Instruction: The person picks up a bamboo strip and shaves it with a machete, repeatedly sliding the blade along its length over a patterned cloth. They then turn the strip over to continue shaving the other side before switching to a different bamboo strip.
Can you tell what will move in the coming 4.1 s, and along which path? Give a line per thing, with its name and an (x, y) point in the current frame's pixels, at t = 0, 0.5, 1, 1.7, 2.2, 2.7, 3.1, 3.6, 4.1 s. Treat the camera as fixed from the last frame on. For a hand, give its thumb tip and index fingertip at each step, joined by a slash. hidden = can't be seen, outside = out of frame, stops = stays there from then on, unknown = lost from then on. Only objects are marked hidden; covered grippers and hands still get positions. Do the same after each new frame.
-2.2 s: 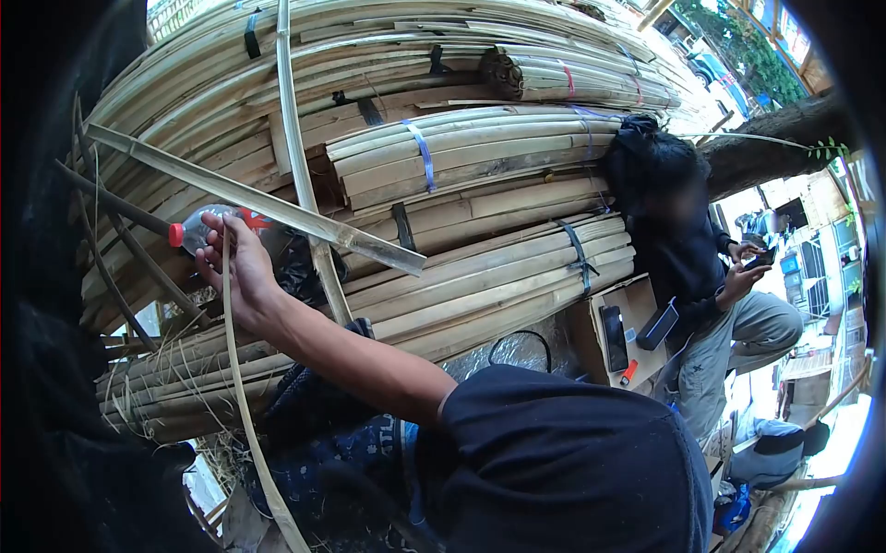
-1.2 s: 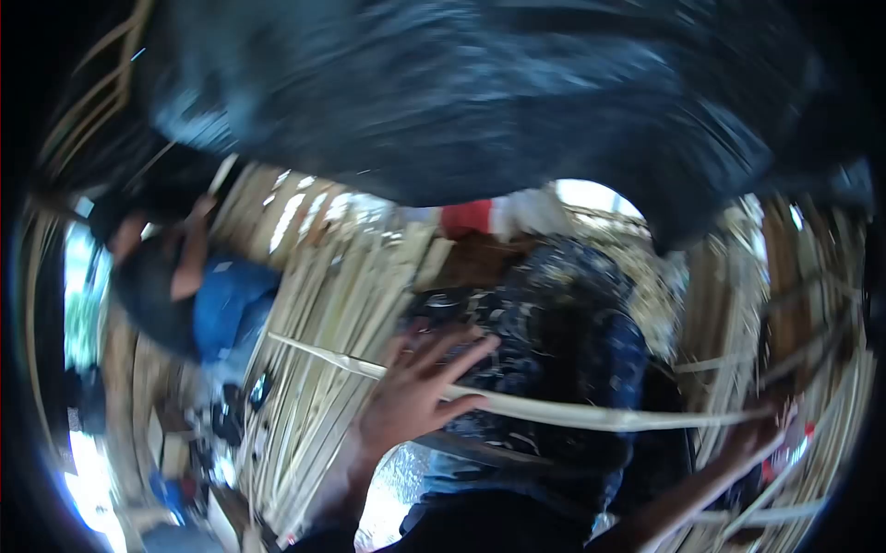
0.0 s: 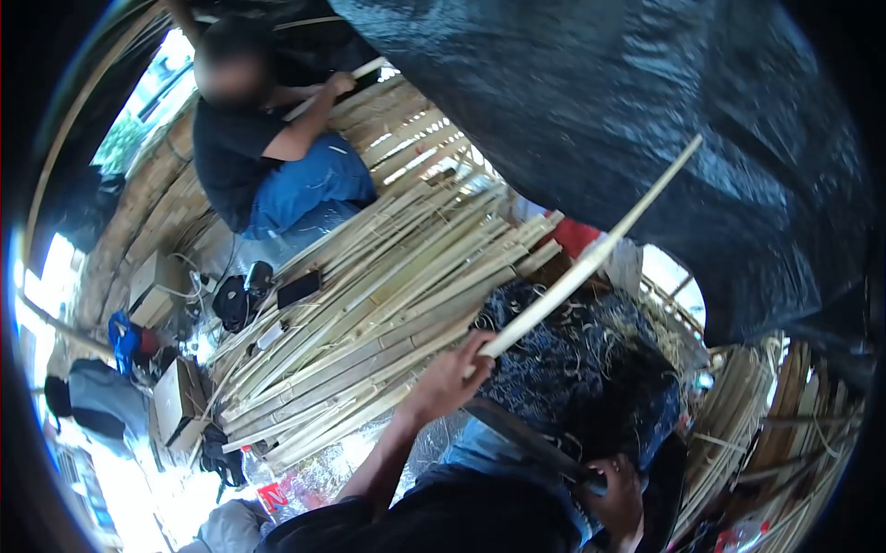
long pale bamboo strip: (547, 304) (551, 310) (555, 313) (552, 360) (568, 396) (584, 434) (575, 433) (607, 355) (634, 349)
machete with black handle: (526, 438) (540, 443) (691, 396) (697, 340) (727, 347) (755, 353) (775, 358) (674, 338) (517, 385)
left hand: (490, 366)/(491, 340) (492, 375)/(501, 356) (503, 372)/(517, 341) (505, 402)/(515, 382) unknown
right hand: (576, 489)/(592, 467) (591, 489)/(601, 470) (665, 471)/(656, 455) (639, 415)/(625, 400) unknown

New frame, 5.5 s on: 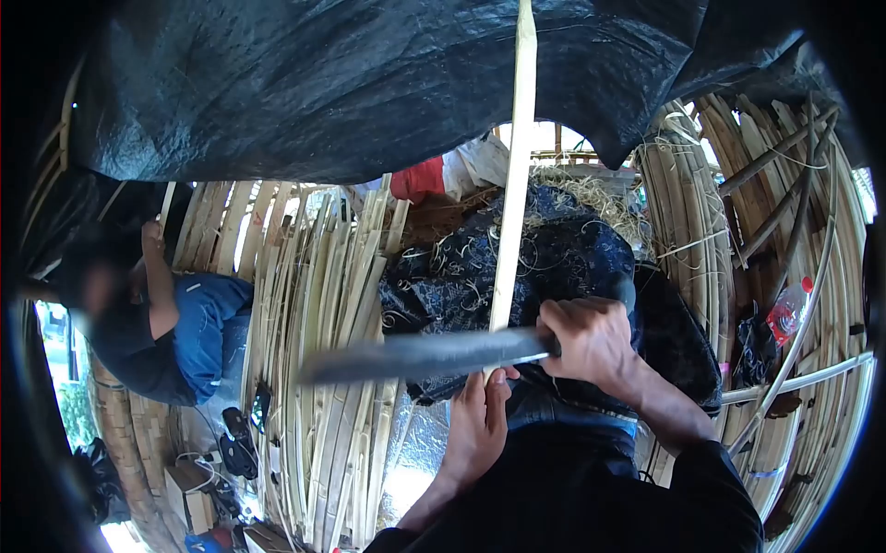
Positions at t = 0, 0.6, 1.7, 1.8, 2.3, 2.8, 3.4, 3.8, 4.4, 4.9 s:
long pale bamboo strip: (509, 242) (512, 223) (517, 216) (509, 213) (510, 200) (526, 194) (524, 197) (554, 225) (539, 224) (535, 242)
machete with black handle: (443, 354) (462, 256) (517, 187) (505, 185) (520, 265) (536, 248) (504, 315) (636, 80) (485, 340) (509, 338)
left hand: (500, 374)/(506, 371) (499, 374)/(507, 380) (502, 369)/(511, 383) (496, 365)/(507, 379) (499, 364)/(510, 382) (505, 368)/(513, 369) (512, 381)/(496, 351) (506, 380)/(502, 363) (494, 368)/(505, 395) (498, 396)/(510, 389)
right hand: (550, 334)/(556, 319) (571, 291)/(581, 278) (608, 229)/(617, 216) (601, 246)/(610, 231) (612, 258)/(619, 241) (631, 244)/(638, 227) (586, 280)/(597, 268) (659, 160)/(672, 159) (565, 325)/(570, 305) (581, 303)/(584, 287)

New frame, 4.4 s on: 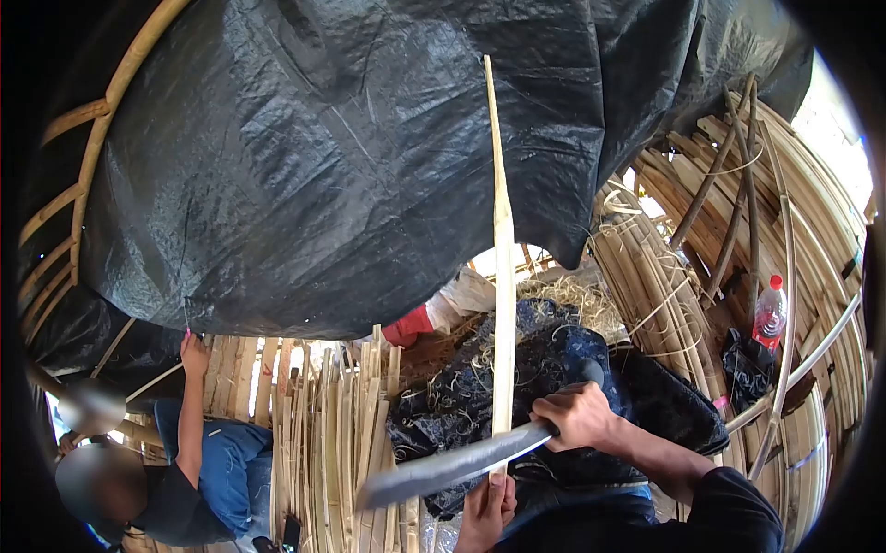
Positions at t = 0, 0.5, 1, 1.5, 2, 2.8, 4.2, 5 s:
long pale bamboo strip: (504, 353) (506, 367) (505, 357) (511, 377) (489, 386) (466, 435) (466, 484) (456, 454)
machete with black handle: (478, 458) (497, 451) (491, 380) (509, 300) (464, 433) (460, 460) (453, 447) (452, 462)
left hand: (491, 478)/(507, 497) (502, 499)/(513, 491) (496, 492)/(508, 497) (499, 496)/(508, 506) (478, 492)/(488, 511) (469, 500)/(480, 516) outside (461, 497)/(467, 513)
right hand: (545, 428)/(544, 412) (554, 407)/(553, 394) (566, 360)/(571, 351) (573, 338)/(579, 328) (531, 430)/(534, 415) (509, 449)/(513, 438) (505, 442)/(512, 432) (509, 450)/(512, 440)

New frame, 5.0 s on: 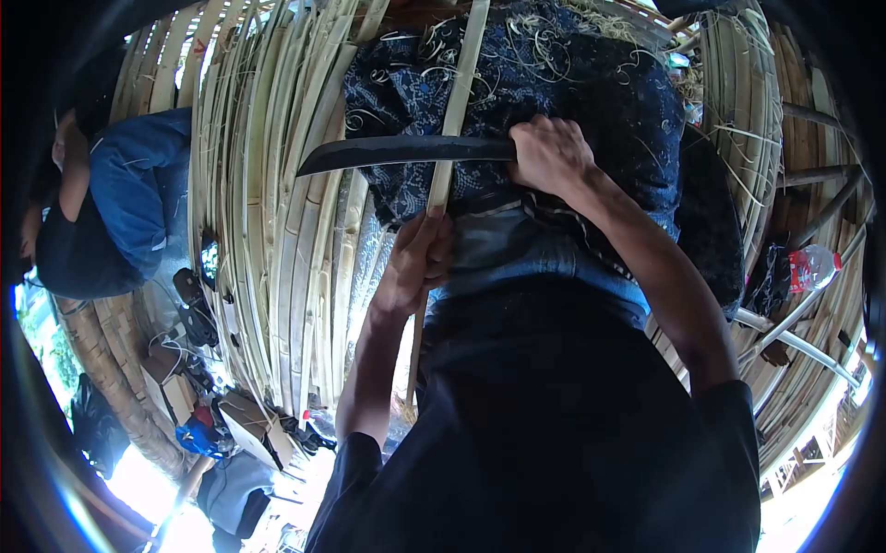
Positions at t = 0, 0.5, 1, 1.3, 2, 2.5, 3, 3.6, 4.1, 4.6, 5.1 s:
long pale bamboo strip: (448, 135) (414, 200) (455, 124) (451, 137) (426, 183) (438, 141) (427, 187) (406, 193) (430, 154) (442, 157) (442, 152)
machete with black handle: (429, 148) (430, 130) (429, 143) (427, 156) (423, 132) (427, 145) (431, 150) (424, 140) (433, 130) (434, 136) (428, 161)
left hand: (435, 208)/(438, 237) (397, 339)/(406, 365) (449, 225)/(450, 235) (435, 217)/(440, 243) (414, 283)/(426, 308) (427, 223)/(437, 247) (418, 273)/(432, 298) (405, 299)/(421, 325) (445, 269)/(442, 254) (449, 268)/(446, 257) (445, 283)/(442, 262)
right hand: (517, 158)/(526, 146) (518, 148)/(526, 138) (514, 156)/(527, 145) (520, 160)/(525, 152) (518, 151)/(526, 142) (519, 155)/(526, 145) (520, 162)/(527, 148) (515, 157)/(529, 143) (521, 141)/(525, 130) (529, 165)/(530, 140) (526, 175)/(531, 155)

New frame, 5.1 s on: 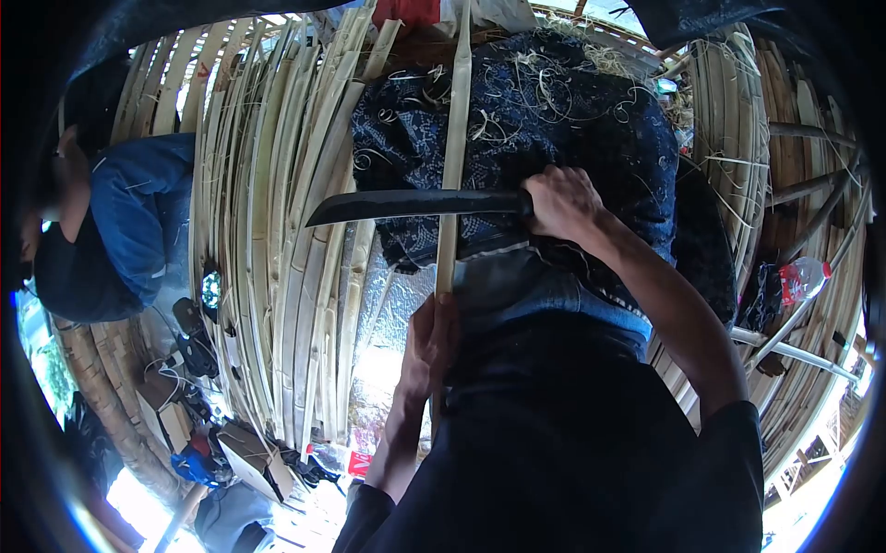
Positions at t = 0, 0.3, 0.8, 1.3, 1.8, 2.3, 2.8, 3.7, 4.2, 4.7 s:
long pale bamboo strip: (450, 194) (448, 209) (429, 253) (406, 266) (433, 246) (449, 223) (466, 208) (478, 170) (468, 182) (443, 207)
machete with black handle: (436, 202) (437, 214) (435, 201) (434, 181) (434, 171) (458, 182) (489, 102) (424, 253) (421, 277) (419, 232)
left hand: (454, 321)/(451, 301) (447, 326)/(451, 333) (419, 371)/(429, 390) (387, 394)/(394, 415) (410, 381)/(419, 401) (415, 369)/(425, 390) (418, 365)/(427, 383) (465, 272)/(472, 307) (454, 294)/(461, 325) (432, 345)/(442, 372)
right hand: (531, 215)/(535, 195) (531, 218)/(535, 202) (533, 215)/(538, 199) (526, 217)/(535, 191) (530, 193)/(531, 177) (557, 188)/(562, 175) (576, 156)/(585, 152) (535, 257)/(539, 241) (520, 276)/(520, 249) (516, 252)/(524, 231)

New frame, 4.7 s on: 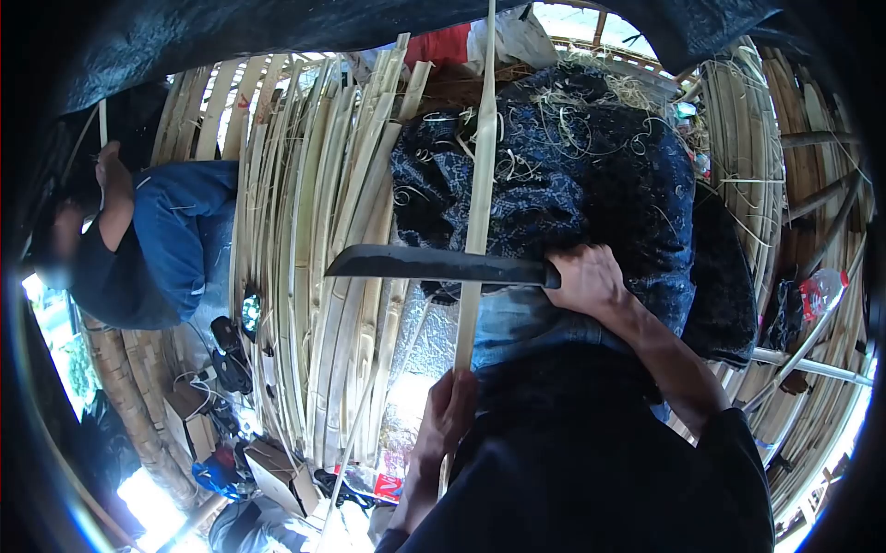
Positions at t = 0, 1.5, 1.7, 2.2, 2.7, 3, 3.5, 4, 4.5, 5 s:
long pale bamboo strip: (476, 242) (523, 207) (528, 208) (528, 205) (538, 201) (527, 190) (516, 186) (522, 185) (522, 186) (531, 179)
machete with black handle: (454, 265) (474, 264) (470, 261) (470, 246) (487, 218) (487, 186) (477, 245) (503, 237) (547, 107) (567, 104)
left hand: (465, 369)/(473, 395) (507, 324)/(511, 357) (511, 322)/(513, 356) (512, 319)/(515, 349) (514, 330)/(514, 355) (508, 326)/(511, 354) (502, 329)/(504, 358) stops
right hand: (544, 284)/(552, 263) (579, 263)/(581, 249) (573, 272)/(577, 259) (571, 267)/(577, 251) (581, 261)/(588, 247) (577, 244)/(586, 232) (579, 248)/(587, 231) (606, 220)/(612, 208) (630, 177)/(636, 169) (647, 166)/(655, 166)

